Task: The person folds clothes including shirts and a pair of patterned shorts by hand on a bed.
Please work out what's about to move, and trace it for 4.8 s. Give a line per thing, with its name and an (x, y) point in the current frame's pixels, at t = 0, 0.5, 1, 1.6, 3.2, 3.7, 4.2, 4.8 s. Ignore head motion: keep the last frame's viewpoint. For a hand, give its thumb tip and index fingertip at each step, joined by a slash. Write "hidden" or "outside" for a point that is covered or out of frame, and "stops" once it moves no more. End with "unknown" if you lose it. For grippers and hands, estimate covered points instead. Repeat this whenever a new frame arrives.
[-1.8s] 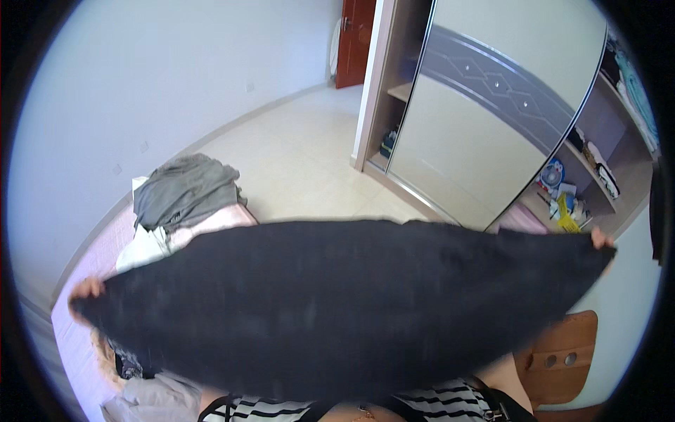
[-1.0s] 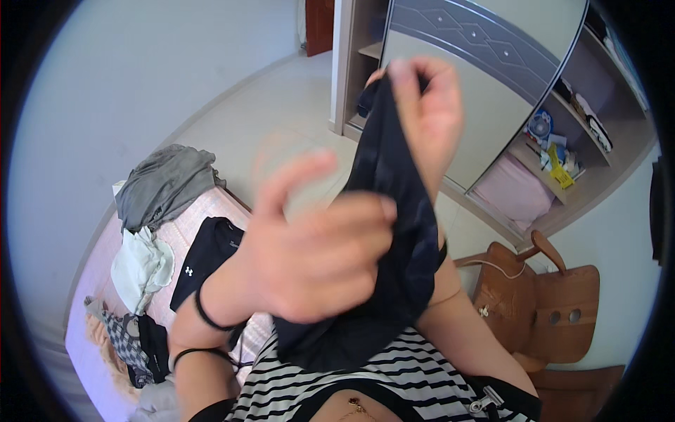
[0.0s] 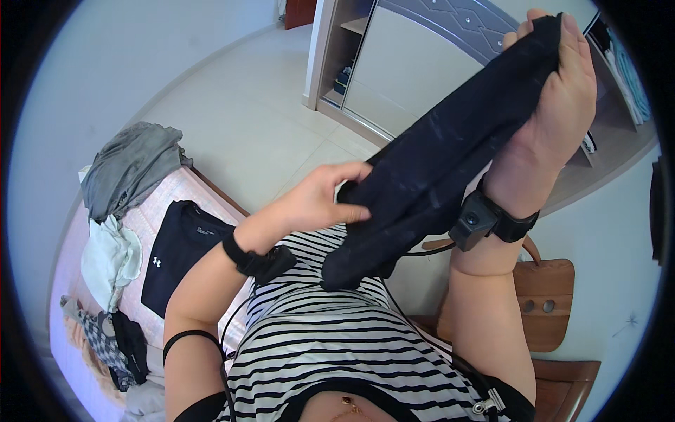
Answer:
black T-shirt with faint camouflage print: (443, 158) (405, 177) (368, 198) (372, 235) (205, 162) (154, 228) (169, 274) (192, 289)
left hand: (364, 211)/(373, 184) (291, 270)/(301, 252) (236, 271)/(244, 250) (242, 335)/(249, 327) unknown
right hand: (568, 31)/(550, 18) (551, 46)/(529, 40) (544, 75)/(524, 66) (545, 86)/(530, 80) (357, 43)/(345, 29) (181, 42)/(183, 44) (227, 129)/(212, 131) (245, 222)/(241, 223)

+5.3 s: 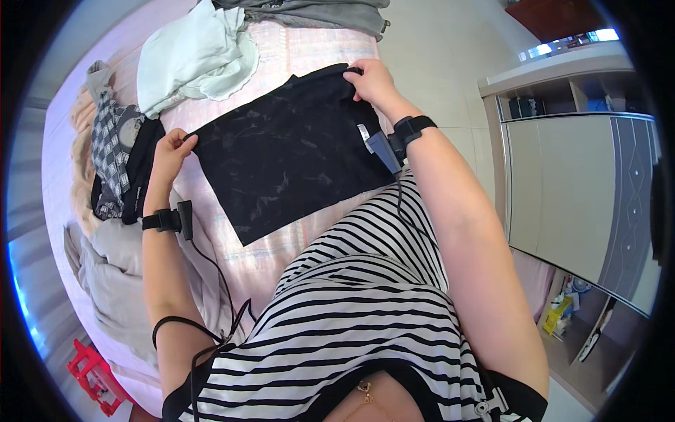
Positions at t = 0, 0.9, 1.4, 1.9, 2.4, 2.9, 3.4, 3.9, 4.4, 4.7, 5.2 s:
black T-shirt with faint camouflage print: (287, 153) (301, 145) stops
grey checkered T-shirt: (114, 137) (114, 137) (114, 137) (114, 137) (114, 137) (114, 137) (116, 130) (134, 184) (427, 240) (420, 238) (410, 237)
right hand: (344, 75)/(348, 74) (329, 151)/(330, 114) (262, 301)/(233, 275) (266, 397)/(266, 384) outside outside (386, 251)/(368, 228) (380, 239)/(366, 210) (460, 224)/(432, 211) (485, 239)/(470, 230) (458, 243)/(451, 234)

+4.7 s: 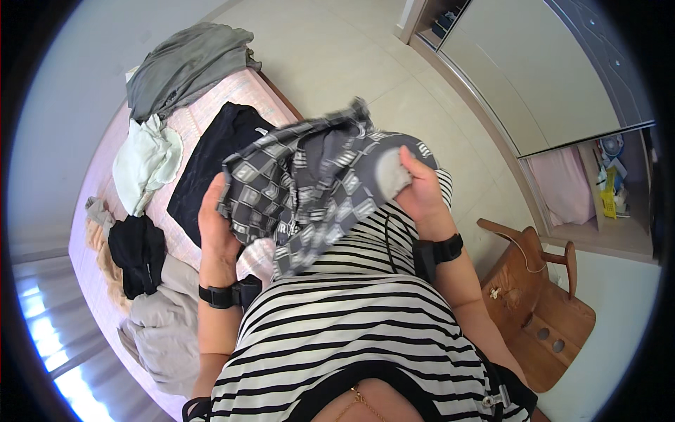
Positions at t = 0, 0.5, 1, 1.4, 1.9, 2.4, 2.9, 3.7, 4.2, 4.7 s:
grey checkered T-shirt: (316, 185) (339, 194) (344, 187) (343, 188) (393, 160) (394, 81) (349, 228) (332, 205) (340, 196) (360, 191)
left hand: (224, 178)/(241, 172) (277, 186)/(274, 172) (332, 203)/(323, 179) (318, 205)/(311, 194) (261, 139)/(278, 133) (109, 23)/(123, 6) (208, 258)/(227, 245) (243, 178)/(230, 178) (236, 179)/(227, 169) (153, 138)/(162, 121)
right hand: (404, 146)/(379, 149) (408, 173)/(398, 170) (391, 177)/(397, 177) (401, 155)/(383, 148) (553, 151)/(540, 127) unknown

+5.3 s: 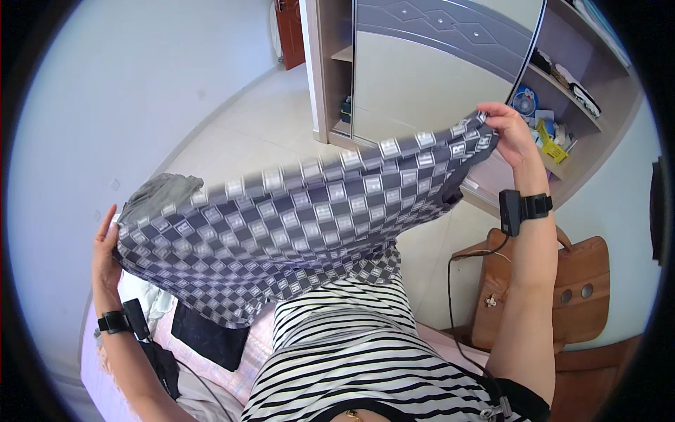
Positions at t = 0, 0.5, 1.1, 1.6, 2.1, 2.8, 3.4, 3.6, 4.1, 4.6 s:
grey checkered T-shirt: (306, 227) (331, 209) (304, 220) (285, 233) (336, 222) (337, 220) (319, 372) (322, 405) (338, 386) (356, 337)
left hand: (119, 224)/(118, 205) (102, 220)/(105, 199) (105, 211)/(103, 189) (100, 213)/(106, 199) (101, 211)/(102, 197) (75, 188)/(74, 180) (108, 329)/(103, 319) (140, 395)/(130, 390) (337, 330)/(309, 320) (316, 382)/(316, 378)
right hand: (485, 124)/(473, 108) (486, 122)/(475, 103) (504, 117)/(491, 87) (512, 119)/(497, 101) (512, 135)/(495, 115) (505, 145)/(507, 140) (554, 276)/(558, 266) (511, 323)/(515, 313) (340, 317)/(331, 315) (437, 230)/(428, 227)

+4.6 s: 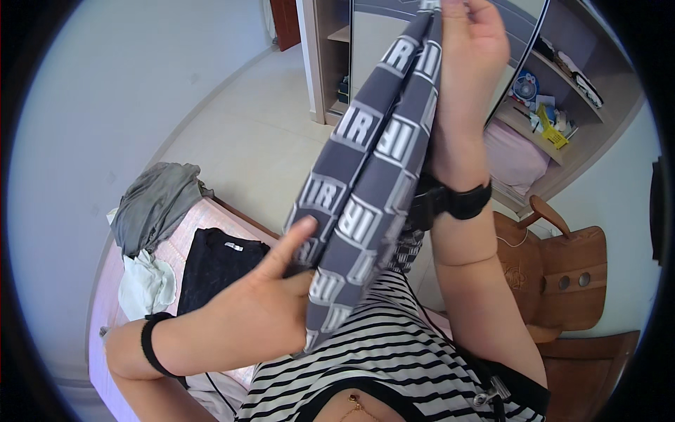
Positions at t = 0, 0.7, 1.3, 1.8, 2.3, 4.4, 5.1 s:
grey checkered T-shirt: (364, 185) (314, 182) (307, 98) (314, 155) (335, 247) (340, 259) (338, 263)
left hand: (300, 321)/(301, 315) (146, 170)/(138, 154) (150, 120)/(146, 109) (173, 90)/(159, 79) (189, 315)/(180, 312) (285, 284)/(282, 276) (294, 268)/(287, 263)
right hand: outside/(442, 0) (463, 104)/(437, 65) (457, 37)/(472, 39) (444, 39)/(456, 38) (505, 256)/(508, 252) (393, 262)/(392, 255) (395, 282)/(397, 275)

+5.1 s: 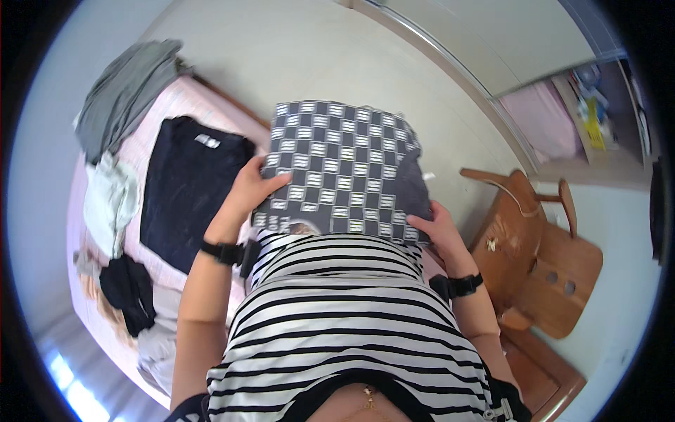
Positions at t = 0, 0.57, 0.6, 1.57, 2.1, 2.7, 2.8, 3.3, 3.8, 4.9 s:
grey checkered T-shirt: (343, 172) (188, 168) (170, 175) (204, 193) (210, 182) stops
plain black folded garment: (125, 283) (125, 283) (125, 283) (125, 283) (114, 294) (56, 290) (56, 274) (132, 161) (202, 115) (168, 220)
left hand: (287, 175)/(279, 164) (125, 263)/(111, 233) (115, 274)/(102, 245) (185, 250)/(163, 253) (137, 293)/(126, 294) (36, 292)/(38, 283) (28, 262)/(33, 252) (92, 147)/(100, 154) (172, 212)/(167, 201) (170, 272)/(171, 270)
right hand: (409, 218)/(411, 207) (280, 99)/(261, 62) (237, 97)/(223, 67) (248, 146)/(245, 133) (302, 103)/(302, 100) (247, 129)/(241, 111) (194, 199)/(166, 140) (207, 80)/(191, 72) outside (215, 142)/(217, 129)

